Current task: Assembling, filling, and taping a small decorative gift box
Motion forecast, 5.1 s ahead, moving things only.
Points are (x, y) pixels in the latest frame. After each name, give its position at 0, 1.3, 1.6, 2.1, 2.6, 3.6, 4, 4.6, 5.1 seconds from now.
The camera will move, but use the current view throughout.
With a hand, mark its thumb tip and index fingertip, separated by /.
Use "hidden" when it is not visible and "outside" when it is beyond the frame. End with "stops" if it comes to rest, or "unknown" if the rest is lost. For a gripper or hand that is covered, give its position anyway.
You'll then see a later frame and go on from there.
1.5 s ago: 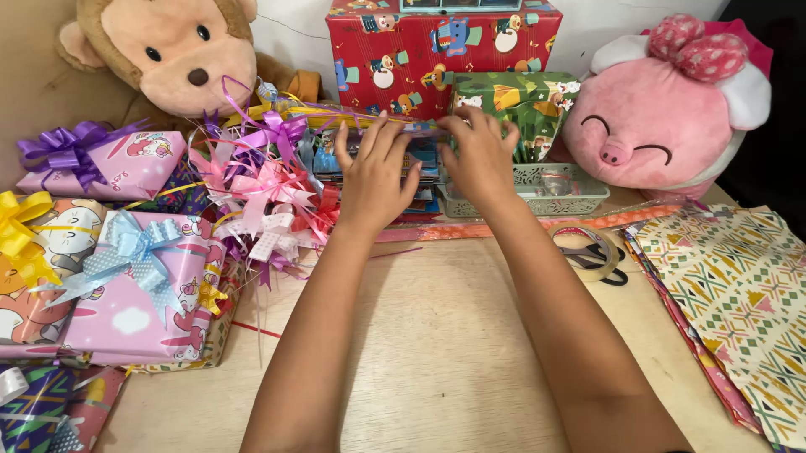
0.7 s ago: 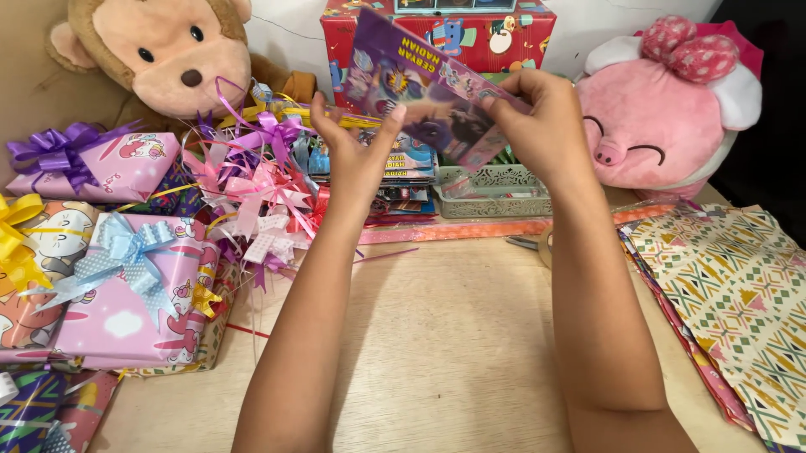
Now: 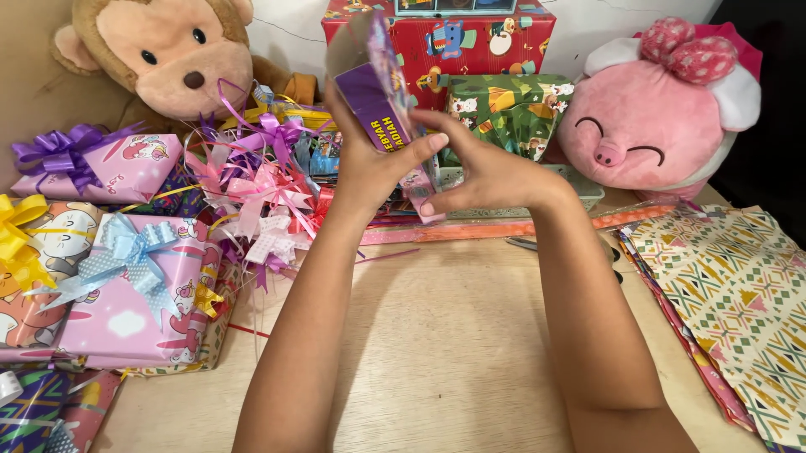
purple My Little Pony box: (393, 116) (409, 160) (418, 162) (431, 171) (428, 231) (422, 256) (426, 262) (432, 264) (430, 256)
left hand: (436, 136)/(341, 70) (373, 108)/(355, 92) (381, 115)/(366, 112) (386, 119)/(418, 146) (369, 211)/(403, 146) (372, 225)/(389, 216) (364, 231)/(393, 219) (402, 230)/(403, 214) (403, 189)/(410, 203)
right hand: (425, 213)/(413, 116) (450, 211)/(415, 134) (477, 255)/(423, 144) (477, 180)/(447, 148) (450, 164)/(435, 170) (477, 214)/(463, 206) (467, 201)/(456, 205) (457, 228)/(441, 189) (457, 220)/(449, 202)

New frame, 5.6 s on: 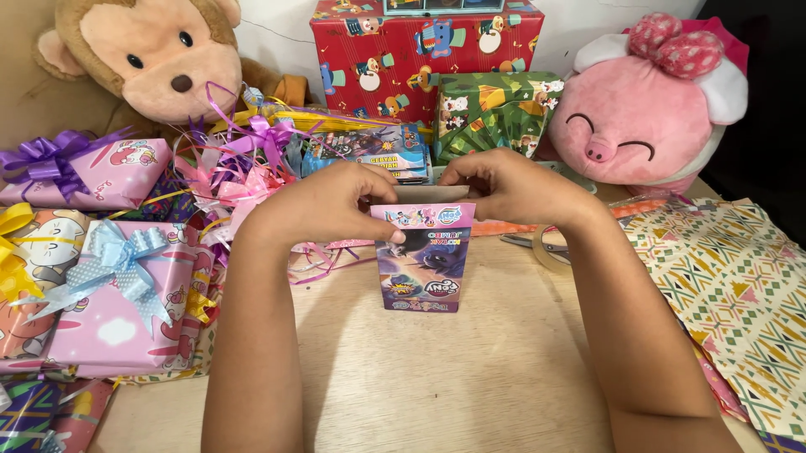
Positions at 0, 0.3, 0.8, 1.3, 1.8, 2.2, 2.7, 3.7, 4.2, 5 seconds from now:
roll of clear tape: (557, 248) (557, 248) (557, 248) (557, 248) (557, 248) (557, 248) (557, 248) (557, 248) (569, 239) (479, 251)
left hand: (390, 235)/(401, 219) (384, 224)/(388, 214) (388, 217)/(385, 199) (404, 231)/(405, 208) (400, 215)/(415, 197) (395, 219)/(415, 185) (402, 236)/(424, 176) (434, 311)/(432, 307) (429, 315)/(429, 311) (439, 314)/(433, 310)
right hand: (451, 211)/(442, 198) (461, 195)/(439, 191) (455, 217)/(440, 191) (455, 211)/(457, 220) (453, 205)/(454, 209) (455, 206)/(448, 202) (464, 209)/(448, 218) (465, 308)/(470, 295) (533, 273)/(536, 225) (495, 286)/(485, 254)

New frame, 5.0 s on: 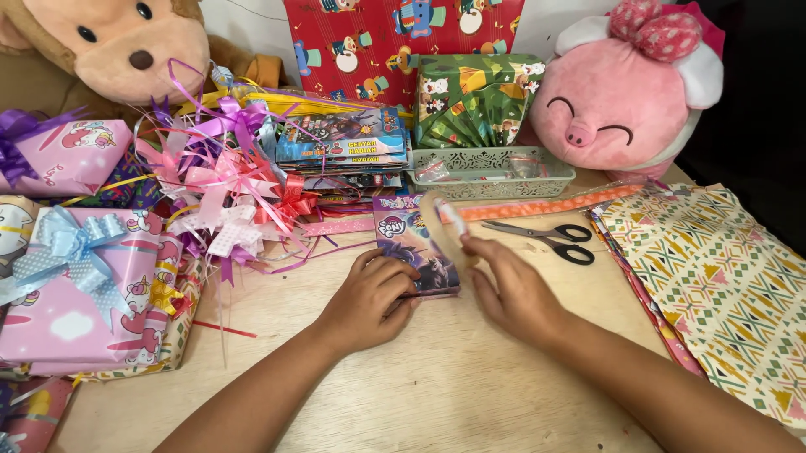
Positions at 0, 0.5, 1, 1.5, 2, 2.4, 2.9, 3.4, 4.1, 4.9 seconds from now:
roll of clear tape: (450, 233) (428, 258) (423, 272) (422, 284) (422, 291) (430, 291) (428, 291) (429, 289) (431, 290) (423, 286)
left hand: (416, 301)/(410, 297) (428, 312)/(405, 283) (436, 342)/(397, 229) (442, 343)/(409, 245) (434, 337)/(416, 262) (434, 308)/(435, 291) (433, 309)/(438, 288) (436, 305)/(439, 288) (431, 304)/(441, 290) (430, 306)/(427, 278)
right hand: (472, 272)/(461, 239) (451, 295)/(438, 272) (443, 311)/(437, 302) (435, 334)/(431, 314) (438, 348)/(433, 323) (462, 311)/(440, 327) (453, 314)/(433, 319) (461, 314)/(433, 307) (461, 315)/(435, 312) (454, 324)/(456, 304)

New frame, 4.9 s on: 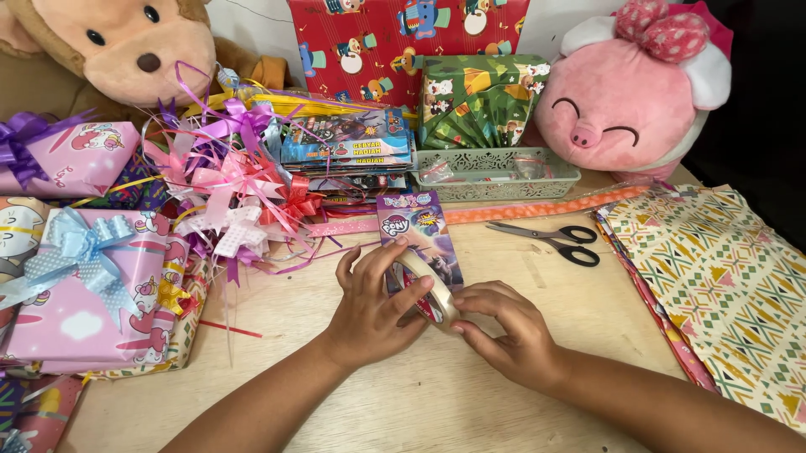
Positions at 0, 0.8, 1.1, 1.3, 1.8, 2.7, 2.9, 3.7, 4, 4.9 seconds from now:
roll of clear tape: (426, 289) (425, 286) (426, 287) (424, 287) (430, 293) (430, 293) (430, 294) (443, 316) (445, 319) (450, 326)
left hand: (433, 308)/(430, 280) (433, 302)/(434, 276) (431, 304)/(434, 277) (432, 305)/(435, 281) (431, 306)/(440, 287) (435, 314)/(437, 280) (435, 317)/(437, 282) (451, 363)/(443, 272) (459, 373)/(453, 284) (480, 376)/(458, 278)
right hand: (457, 326)/(459, 306) (458, 318)/(458, 307) (464, 315)/(458, 289) (467, 314)/(463, 307) (470, 311)/(467, 310) (467, 313)/(464, 310) (469, 310)/(465, 311) (485, 313)/(479, 311) (470, 312)/(471, 309) (467, 290)/(464, 291)

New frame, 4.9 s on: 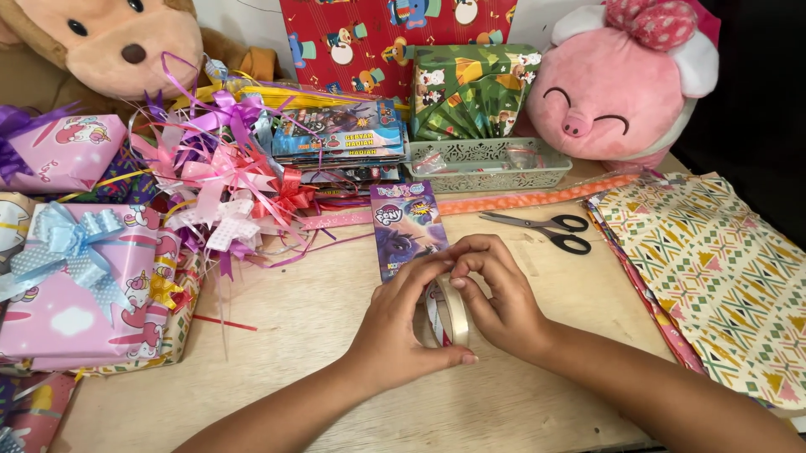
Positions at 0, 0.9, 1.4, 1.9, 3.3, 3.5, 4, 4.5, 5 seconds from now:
roll of clear tape: (445, 312) (446, 313) (447, 315) (432, 304) (425, 311) (424, 308) stops
black-handled scissors: (539, 225) (539, 225) (539, 225) (539, 225) (525, 226) (527, 224) (531, 218) (492, 263) (479, 266)
left hand: (474, 360)/(451, 264) (473, 359)/(454, 270) (474, 363)/(457, 270) (455, 347)/(443, 264) (452, 336)/(443, 274) (452, 333)/(441, 271) (448, 326)/(435, 258) (449, 331)/(438, 260) (448, 333)/(438, 261)
right hand: (460, 276)/(457, 277) (464, 277)/(461, 277) (461, 277)/(472, 271) (529, 223)/(511, 206) (569, 245)/(532, 220) (567, 244)/(535, 219) (555, 260)/(541, 215) (540, 287)/(494, 266) (534, 283)/(490, 267)

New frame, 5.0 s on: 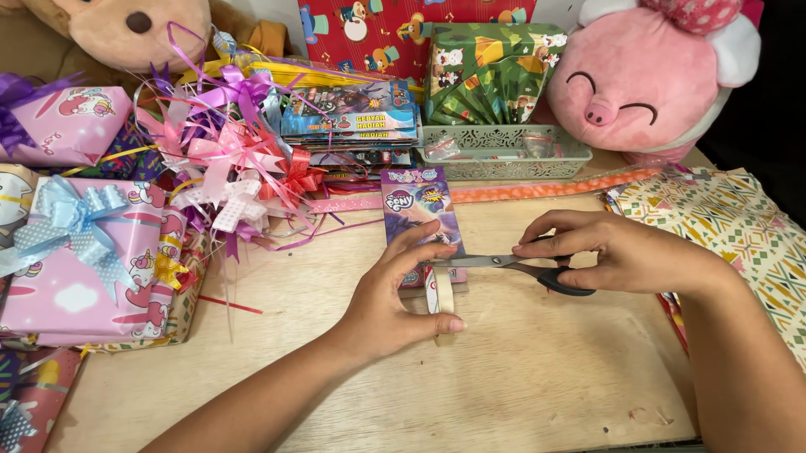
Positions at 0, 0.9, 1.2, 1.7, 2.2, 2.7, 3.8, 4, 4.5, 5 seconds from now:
roll of clear tape: (440, 297) (439, 296) (437, 292) (438, 294) (440, 294) (456, 283) (560, 202) stops
black-handled scissors: (506, 262) (504, 260) (516, 240) (548, 211) (537, 212) (550, 219) stops
left hand: (461, 327)/(454, 251) (462, 328)/(453, 248) (460, 325)/(403, 205) (463, 326)/(394, 203) (464, 326)/(399, 208) (444, 309)/(398, 208) (426, 307)/(459, 262) (436, 316)/(459, 273) (440, 318)/(458, 280) (436, 324)/(460, 278)
right hand: (553, 279)/(508, 260) (550, 275)/(513, 260) (554, 258)/(518, 235) (572, 235)/(571, 220) (554, 230)/(539, 221) (469, 329)/(466, 319) (474, 266)/(461, 231) (459, 290)/(445, 263) (462, 282)/(454, 274) (460, 284)/(463, 281)

